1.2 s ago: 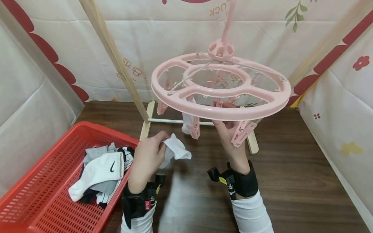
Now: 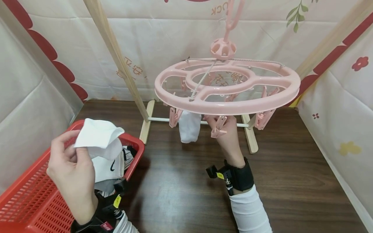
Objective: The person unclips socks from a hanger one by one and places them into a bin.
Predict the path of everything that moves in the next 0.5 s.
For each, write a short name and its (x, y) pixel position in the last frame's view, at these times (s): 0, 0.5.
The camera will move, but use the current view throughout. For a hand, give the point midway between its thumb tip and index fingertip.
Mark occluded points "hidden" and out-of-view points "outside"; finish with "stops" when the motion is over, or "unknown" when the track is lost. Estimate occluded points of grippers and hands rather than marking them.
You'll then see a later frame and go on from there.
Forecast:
white sock: (101, 138) (91, 155)
left hand: (84, 136) (68, 143)
right hand: (213, 112) (204, 115)

